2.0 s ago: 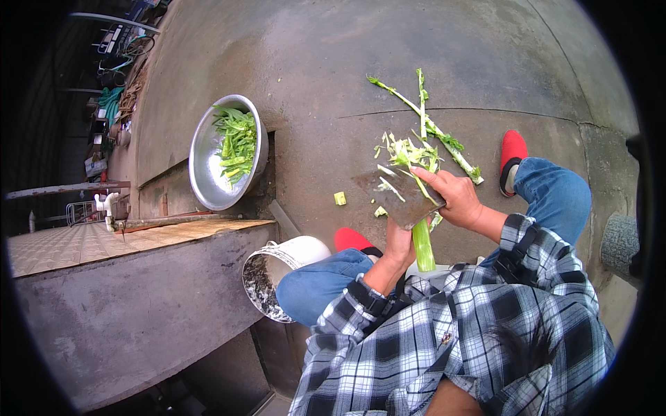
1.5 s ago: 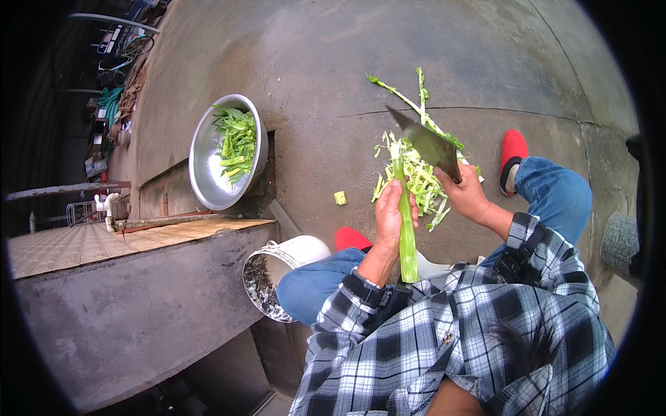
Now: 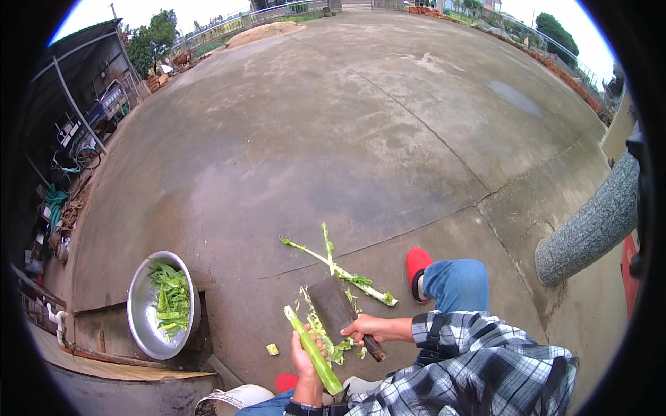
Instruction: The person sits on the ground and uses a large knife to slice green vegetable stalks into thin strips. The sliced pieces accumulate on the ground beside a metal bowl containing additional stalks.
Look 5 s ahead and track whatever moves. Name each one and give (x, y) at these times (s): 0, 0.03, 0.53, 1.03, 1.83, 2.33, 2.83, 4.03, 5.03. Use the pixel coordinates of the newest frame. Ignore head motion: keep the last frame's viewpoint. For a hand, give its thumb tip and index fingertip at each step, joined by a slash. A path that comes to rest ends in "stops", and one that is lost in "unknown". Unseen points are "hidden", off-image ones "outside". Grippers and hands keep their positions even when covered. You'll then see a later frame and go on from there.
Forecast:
large cleaver with wooden handle: (335, 310) (335, 310) (341, 314) (332, 316) (325, 310) (315, 319) (319, 322) (349, 330) (295, 318)
thick peeled green vegetable stalk: (312, 350) (312, 351) (309, 351) (306, 351) (328, 361) (335, 363) (336, 365) (348, 370) (313, 365)
right hand: (340, 331)/(351, 330) (340, 331)/(350, 330) (341, 332)/(347, 334) (336, 333)/(340, 339) (352, 321)/(346, 303) (351, 333)/(339, 315) (351, 319)/(341, 314) (344, 315)/(326, 305) (357, 317)/(340, 314)

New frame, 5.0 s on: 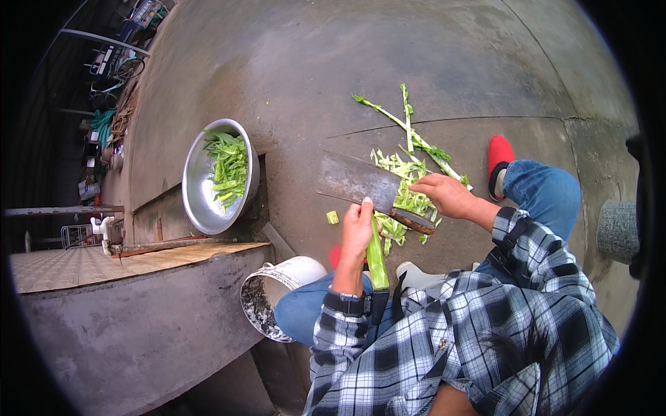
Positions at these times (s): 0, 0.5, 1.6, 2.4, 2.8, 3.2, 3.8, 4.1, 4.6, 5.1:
large cleaver with wooden handle: (364, 185) (370, 185) (376, 189) (430, 129) (440, 126) (404, 210) (396, 260) (392, 242) (393, 216) (393, 243)
thick peeled green vegetable stalk: (375, 245) (379, 245) (383, 244) (379, 220) (378, 223) (381, 224) (376, 212) (377, 207) (394, 252) (370, 210)
left hand: (369, 196)/(371, 210) (374, 198)/(378, 210) (377, 200)/(380, 211) (362, 192)/(373, 186) (358, 194)/(375, 184) (358, 197)/(369, 187) (353, 194)/(366, 190) (359, 197)/(372, 193) (364, 201)/(375, 195) (347, 194)/(367, 188)
right hand: (431, 196)/(414, 188) (428, 198)/(411, 185) (402, 236)/(399, 200) (427, 183)/(429, 148) (432, 175)/(439, 179) (426, 215)/(410, 190) (423, 239)/(399, 224) (423, 225)/(401, 206) (425, 210)/(406, 187) (424, 229)/(403, 208)

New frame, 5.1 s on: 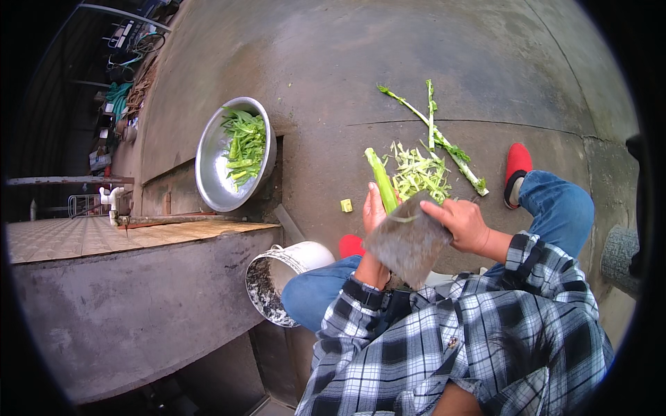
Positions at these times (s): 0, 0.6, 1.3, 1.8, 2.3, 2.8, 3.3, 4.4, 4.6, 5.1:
large cleaver with wooden handle: (409, 238) (409, 231) (414, 206) (413, 273) (414, 281) (416, 283) (417, 283) (410, 259) (411, 256) (409, 232)
thick peeled green vegetable stalk: (389, 202) (391, 199) (395, 220) (376, 209) (365, 210) (361, 209) (358, 209) (372, 207) (373, 206) (376, 202)
left hand: (368, 183)/(388, 180) (371, 185)/(391, 188) (371, 184)/(389, 183) (351, 181)/(365, 182) (331, 183)/(348, 181) (327, 186)/(344, 181) (321, 189)/(339, 184) (342, 186)/(361, 182) (345, 186)/(363, 183) (352, 187)/(369, 184)
right hand: (441, 228)/(423, 204) (442, 220)/(424, 197) (445, 211)/(430, 185) (440, 255)/(417, 237) (440, 264)/(416, 247) (441, 264)/(417, 247) (440, 266)/(417, 248) (440, 243)/(417, 225) (441, 238)/(418, 221) (441, 223)/(421, 203)

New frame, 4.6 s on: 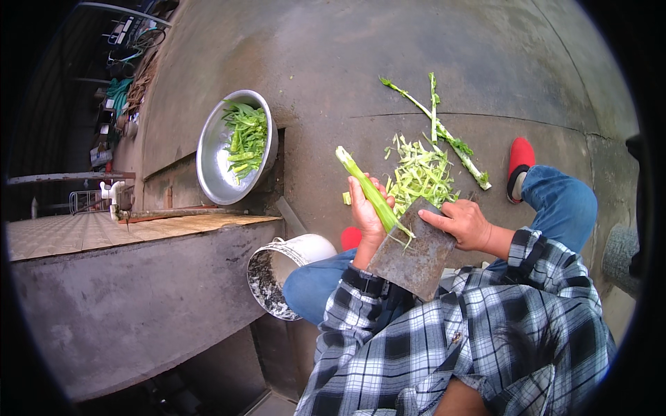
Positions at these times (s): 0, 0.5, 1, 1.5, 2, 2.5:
large cleaver with wooden handle: (413, 249) (412, 225) (411, 258) (414, 210) (406, 224) (414, 176)
thick peeled green vegetable stalk: (376, 199) (378, 194) (383, 199) (384, 191) (383, 184) (390, 210)
left hand: (347, 178)/(365, 175) (354, 178)/(371, 176) (356, 175)/(373, 174) (365, 183)/(379, 180) (382, 194)/(417, 192) (368, 182)/(385, 188)
right hand: (443, 232)/(420, 214) (444, 216)/(424, 195) (443, 241)/(419, 223) (447, 207)/(428, 183) (439, 220)/(420, 198) (441, 199)/(428, 173)

